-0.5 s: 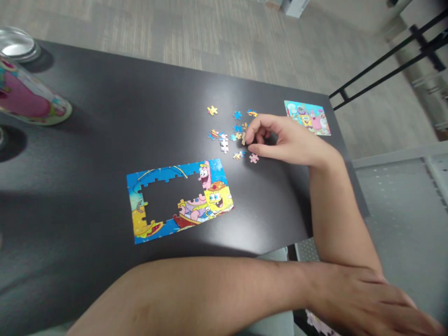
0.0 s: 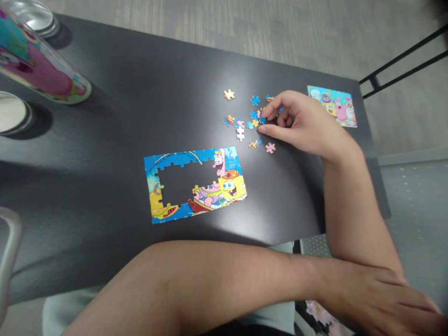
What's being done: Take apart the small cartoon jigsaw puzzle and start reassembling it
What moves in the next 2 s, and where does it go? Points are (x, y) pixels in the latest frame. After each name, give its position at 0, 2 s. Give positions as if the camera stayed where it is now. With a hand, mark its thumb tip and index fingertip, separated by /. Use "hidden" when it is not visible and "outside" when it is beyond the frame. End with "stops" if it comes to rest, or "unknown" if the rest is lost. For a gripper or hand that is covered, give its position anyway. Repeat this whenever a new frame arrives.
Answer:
left hand: (343, 288)/(332, 264) (334, 269)/(338, 259)
right hand: (253, 134)/(263, 121) (261, 128)/(266, 122)

